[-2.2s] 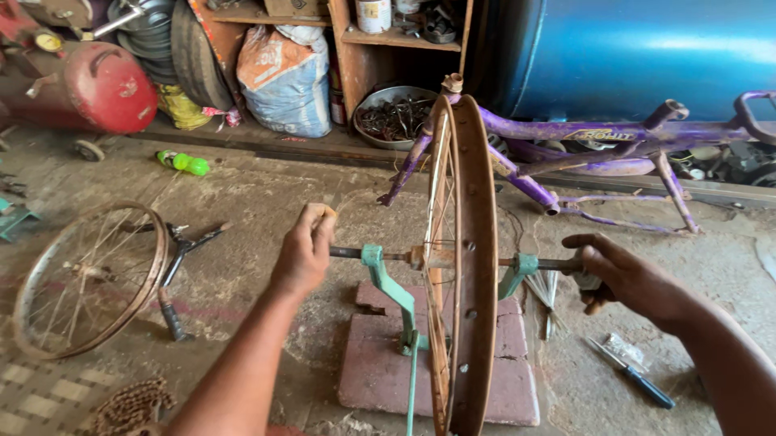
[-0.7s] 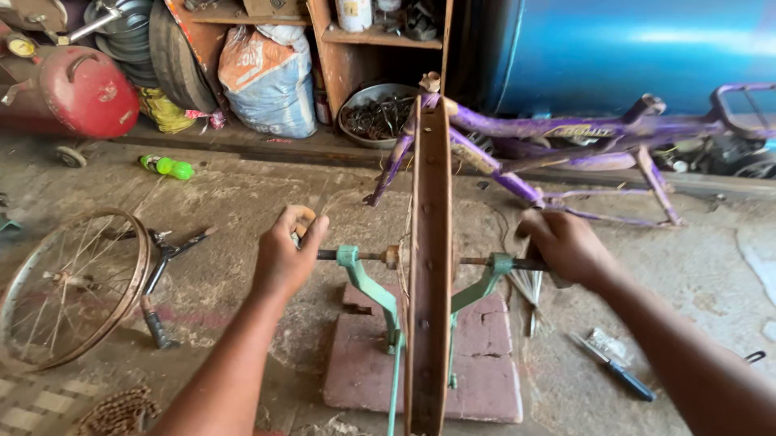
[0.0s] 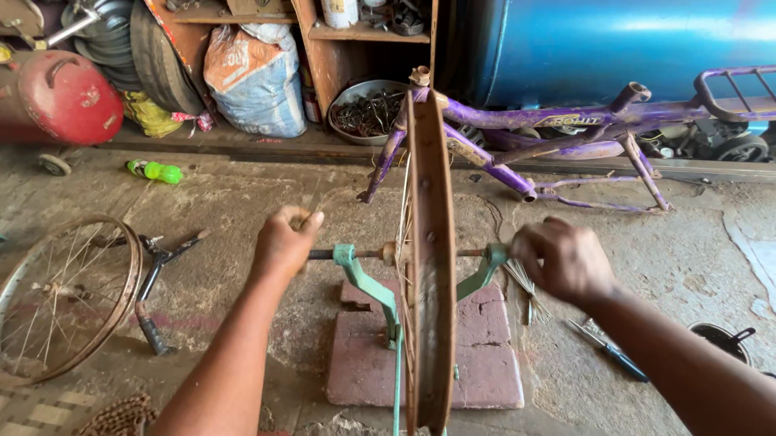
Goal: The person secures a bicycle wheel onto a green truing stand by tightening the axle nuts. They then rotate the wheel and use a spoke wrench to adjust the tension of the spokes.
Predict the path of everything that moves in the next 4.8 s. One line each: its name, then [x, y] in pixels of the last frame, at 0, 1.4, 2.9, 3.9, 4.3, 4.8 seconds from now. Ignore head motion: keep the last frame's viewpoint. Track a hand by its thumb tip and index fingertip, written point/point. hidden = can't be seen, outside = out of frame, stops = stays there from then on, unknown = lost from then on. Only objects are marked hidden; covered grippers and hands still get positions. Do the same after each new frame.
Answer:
rusty bicycle wheel: [428, 254] [428, 254] [428, 254] [440, 249] [419, 222] [419, 222]
green truing stand: [422, 329] [423, 334] [428, 340] [429, 368] [415, 346] [413, 316]
left hand: [322, 218]/[313, 228] [308, 210]/[314, 241] [410, 406]/[398, 413] [406, 375]/[405, 364] [386, 373]/[392, 368] [358, 334]/[368, 327]
right hand: [518, 233]/[523, 248] [539, 231]/[538, 229] [582, 245]/[581, 225] [446, 382]/[460, 338] [436, 390]/[447, 353] [409, 350]/[410, 339]

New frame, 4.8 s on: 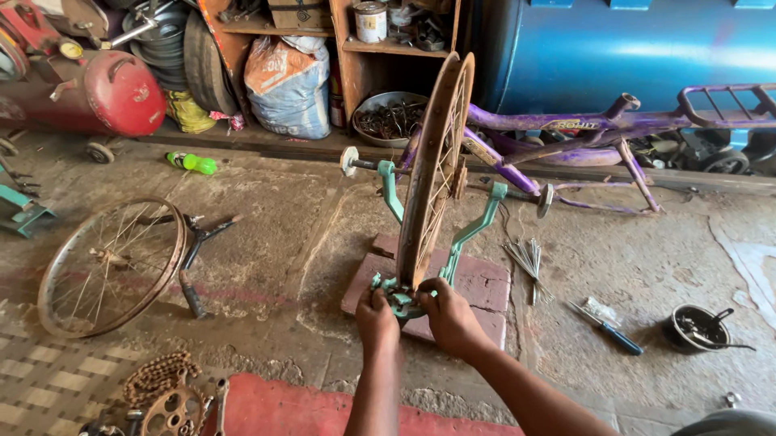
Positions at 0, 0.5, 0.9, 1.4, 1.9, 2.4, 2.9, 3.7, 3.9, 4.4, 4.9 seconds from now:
left hand: [376, 290]/[384, 286] [364, 284]/[370, 275] [388, 280]/[399, 274] [402, 280]/[408, 276] [402, 292]/[404, 282] [425, 279]/[427, 288] [417, 271]/[420, 277] [415, 289]/[416, 285] [400, 280]/[400, 285] [401, 282]/[388, 276] [420, 274]/[420, 281]
right hand: [423, 296]/[423, 290] [407, 291]/[404, 287] [433, 281]/[430, 279] [447, 286]/[444, 285] [439, 290]/[437, 287] [468, 282]/[458, 302] [452, 274]/[444, 284] [461, 307]/[459, 280] [459, 306]/[459, 280] [457, 304]/[459, 278] [454, 299]/[453, 279]

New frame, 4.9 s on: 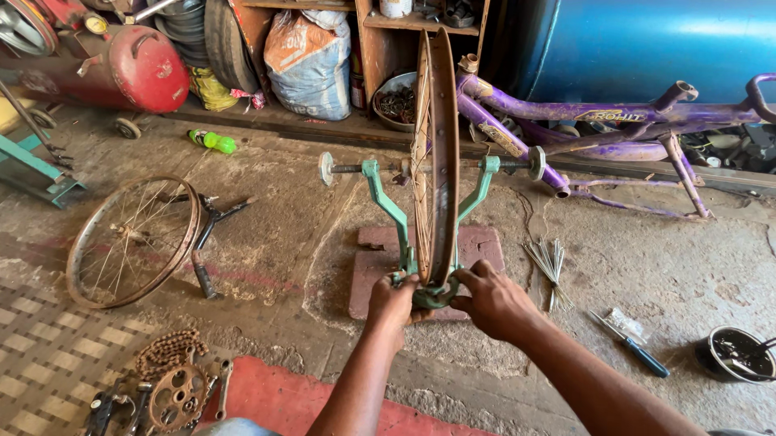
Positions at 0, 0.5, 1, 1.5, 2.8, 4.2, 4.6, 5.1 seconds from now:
green truing stand: [428, 263] [426, 257] [426, 254] [428, 256] [430, 254] [450, 268] [421, 266] [421, 266]
left hand: [418, 276]/[419, 282] [413, 278]/[405, 278] [409, 284]/[399, 283] [405, 288]/[398, 282] [404, 284]/[398, 281] [424, 206]/[420, 210] [414, 278]/[413, 272] [394, 281]/[388, 280]
right hand: [453, 306]/[455, 284] [479, 264]/[482, 257] [452, 266]/[446, 278] [447, 270]/[447, 279] [447, 273]/[447, 264] [440, 320]/[441, 314] [524, 232]/[524, 232] [482, 228]/[479, 215]

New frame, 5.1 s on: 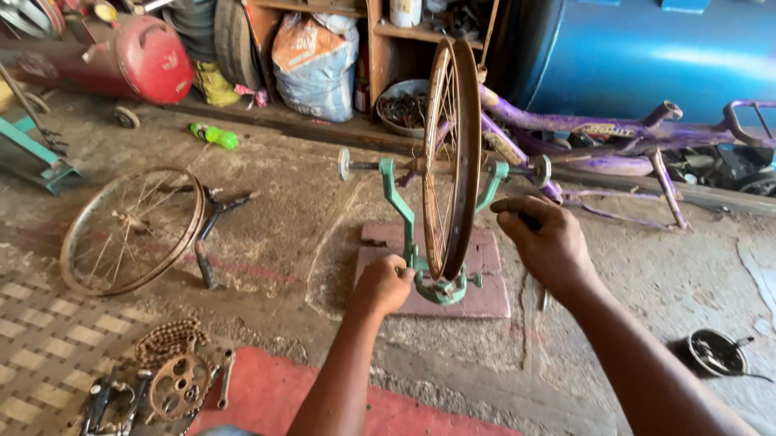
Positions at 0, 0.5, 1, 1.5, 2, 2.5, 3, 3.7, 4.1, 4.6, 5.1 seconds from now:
rusty bicycle wheel: [451, 163] [452, 162] [453, 164] [447, 164] [410, 160] [421, 165] stops
small round spoke wrench: hidden hidden hidden hidden [426, 243] [415, 256] [410, 255] [407, 258] [414, 260] [413, 259] [409, 255]
left hand: [410, 268]/[404, 268] [414, 280]/[409, 277] [416, 276]/[415, 261] [439, 265]/[434, 266] [377, 284]/[373, 278] [390, 282]/[386, 279] [390, 278]/[387, 277] [392, 278]/[390, 273] stops
right hand: [503, 216]/[499, 206] [475, 263]/[475, 262] [490, 239]/[486, 237] [472, 239]/[465, 231] [431, 243]/[421, 236] [421, 252]/[414, 248] [417, 258]/[410, 250] [410, 257]/[408, 255] [419, 256]/[417, 250] [418, 252]/[411, 247] [416, 254]/[409, 248]

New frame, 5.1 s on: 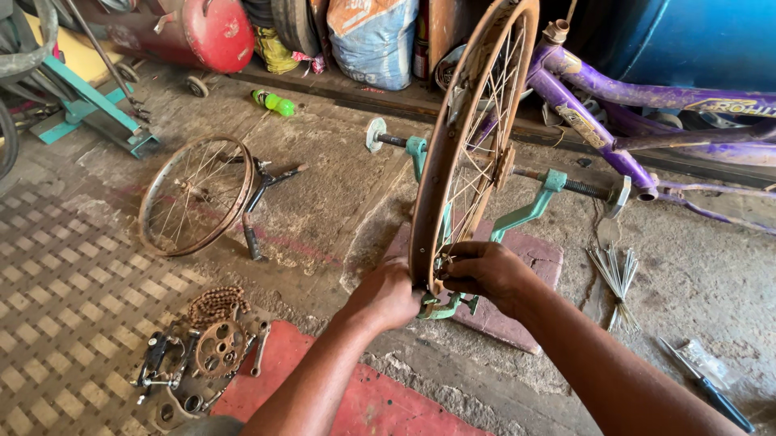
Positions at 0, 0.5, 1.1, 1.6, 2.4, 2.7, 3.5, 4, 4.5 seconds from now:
small round spoke wrench: [443, 264] [448, 267] [444, 260] [427, 267] [425, 273] [426, 275] [431, 268] [429, 270] [426, 274]
left hand: [419, 291]/[422, 283] [426, 286]/[433, 284] [401, 286]/[401, 287] [397, 287]/[395, 281] [402, 285]/[397, 285] [405, 287]/[396, 291] [406, 285]/[396, 287] [402, 287]/[396, 282] [400, 286]/[399, 278]
right hand: [450, 266]/[444, 254] [458, 257]/[453, 252] [454, 256]/[453, 248] [436, 264]/[428, 259] [424, 273]/[418, 270] [426, 266]/[423, 266] [433, 267]/[427, 262] [431, 270]/[428, 267] [428, 264]/[444, 276]

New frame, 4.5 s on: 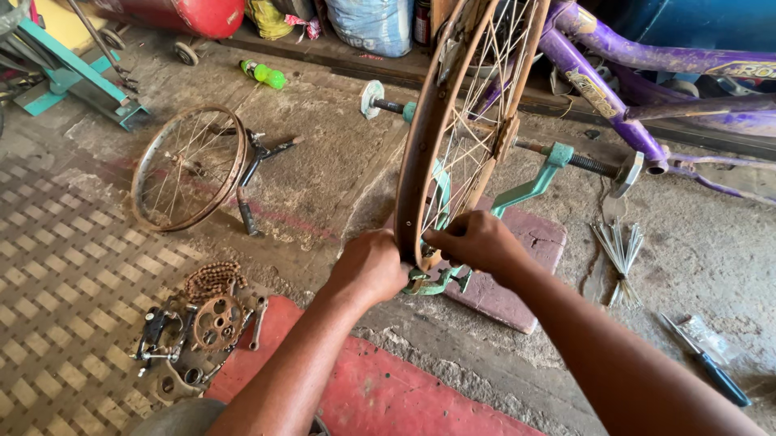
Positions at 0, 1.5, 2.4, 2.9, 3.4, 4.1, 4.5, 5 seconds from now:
small round spoke wrench: [429, 249] [433, 247] [465, 236] [436, 242] stops
left hand: [402, 261]/[402, 253] [413, 259]/[411, 245] [411, 257]/[408, 247] [410, 259]/[408, 248] [413, 262]/[417, 252] [411, 260]/[411, 251] [414, 261]/[426, 257] [416, 256]/[419, 250]
right hand: [431, 239]/[448, 251] [439, 241]/[450, 240] [465, 235]/[465, 230] [446, 235]/[441, 232] [435, 226]/[452, 247] [438, 238]/[426, 229] [433, 226]/[454, 249] [441, 236]/[432, 229]

